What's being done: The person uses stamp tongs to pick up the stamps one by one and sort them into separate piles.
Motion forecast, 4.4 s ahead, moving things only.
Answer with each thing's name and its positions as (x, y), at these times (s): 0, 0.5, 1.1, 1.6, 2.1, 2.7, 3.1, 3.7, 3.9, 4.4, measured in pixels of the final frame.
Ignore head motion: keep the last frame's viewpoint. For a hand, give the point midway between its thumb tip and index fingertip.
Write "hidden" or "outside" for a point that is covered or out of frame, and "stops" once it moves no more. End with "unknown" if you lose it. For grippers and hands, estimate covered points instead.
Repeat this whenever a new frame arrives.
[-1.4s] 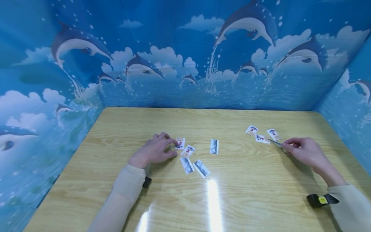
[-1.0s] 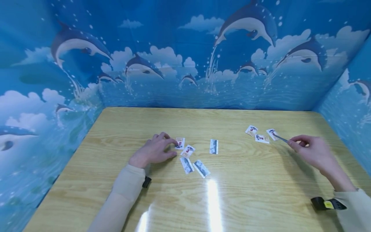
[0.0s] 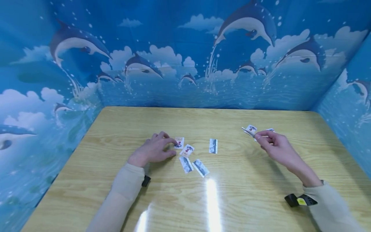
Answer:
metal stamp tongs: (250, 133) (235, 138) (226, 141) (215, 142) (205, 141) (196, 143) (192, 144) stops
right hand: (256, 137) (241, 142) (229, 143) (219, 144) (210, 143) (199, 143) (196, 144) stops

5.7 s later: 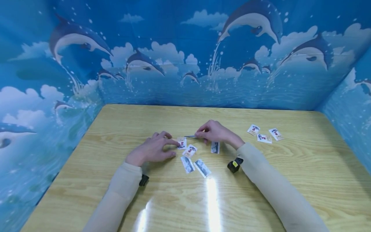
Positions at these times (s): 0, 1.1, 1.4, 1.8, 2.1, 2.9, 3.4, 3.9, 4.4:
metal stamp tongs: (191, 137) (192, 137) (192, 137) (193, 138) (193, 138) (197, 135) (205, 134) (214, 134) (223, 133)
white stamp with red figure: (182, 143) (181, 143) (181, 142) (181, 143) (181, 143) (185, 139) (193, 138) (201, 136) (209, 135)
right hand: (195, 135) (196, 135) (196, 135) (196, 136) (196, 136) (201, 134) (210, 133) (219, 134) (228, 133)

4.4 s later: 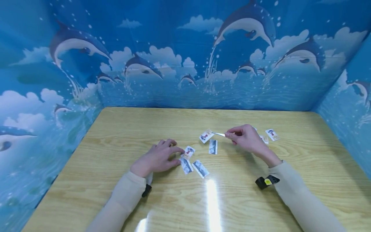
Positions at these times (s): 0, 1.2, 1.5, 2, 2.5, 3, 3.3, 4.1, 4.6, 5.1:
metal stamp tongs: (220, 134) (247, 136) (252, 137) (258, 139) (258, 141) (248, 140) (240, 140) (227, 140) (218, 143) (209, 143)
white stamp with red figure: (206, 136) (232, 136) (238, 137) (243, 139) stops
right hand: (225, 134) (253, 136) (258, 137) (264, 138) (264, 141) (255, 141) (247, 142) (232, 144) (221, 146) (213, 147)

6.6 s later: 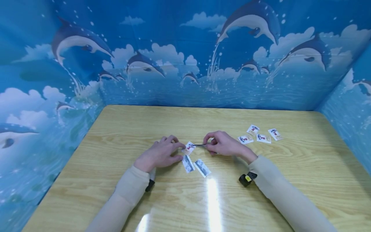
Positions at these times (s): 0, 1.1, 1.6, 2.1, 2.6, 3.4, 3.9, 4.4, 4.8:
metal stamp tongs: (201, 145) (211, 142) (219, 141) (234, 141) (253, 143) (289, 138) (307, 138) (307, 142) (306, 144)
white stamp with red figure: (189, 148) (199, 146) (207, 143) (222, 142) (239, 142) (273, 134) (291, 133) (293, 138) (290, 139)
blue landscape stamp: (188, 164) (188, 164) (188, 164) (188, 164) (188, 163) (189, 161) (189, 157) stops
right hand: (204, 147) (215, 145) (224, 144) (240, 144) (260, 146) (295, 142) (312, 142) (314, 145) (312, 146)

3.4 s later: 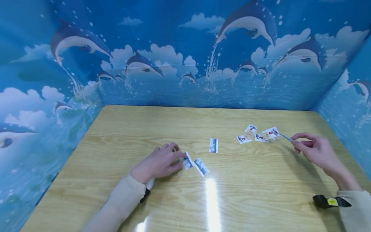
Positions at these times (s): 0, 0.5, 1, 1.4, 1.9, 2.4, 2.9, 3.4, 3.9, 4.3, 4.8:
metal stamp tongs: (286, 137) (304, 138) (304, 142) (303, 144) (302, 146) (303, 143) (300, 145) (278, 137) (232, 150) (224, 150) (215, 152)
white stamp with red figure: (270, 133) (288, 133) (290, 138) stops
right hand: (292, 141) (309, 141) (311, 145) (309, 146) (309, 147) (309, 146) (309, 148) (283, 141) (237, 152) (228, 153) (220, 155)

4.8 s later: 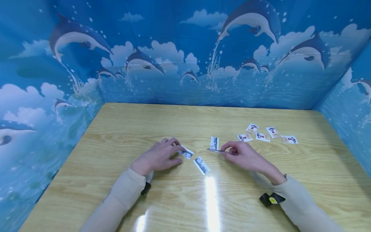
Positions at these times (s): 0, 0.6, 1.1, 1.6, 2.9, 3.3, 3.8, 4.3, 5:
metal stamp tongs: (216, 151) (206, 154) (200, 154) (198, 154) (204, 137) (198, 130) (190, 127) (183, 125) (182, 125)
blue landscape stamp: (187, 153) (187, 153) (187, 153) (187, 153) (191, 135) (185, 128) (178, 125) (173, 123) (171, 123)
left hand: (182, 156) (182, 156) (183, 156) (183, 156) (195, 165) (196, 170) (196, 170) (195, 167) (195, 166)
right hand: (221, 154) (210, 157) (205, 157) (204, 157) (209, 140) (202, 132) (194, 129) (187, 126) (184, 127)

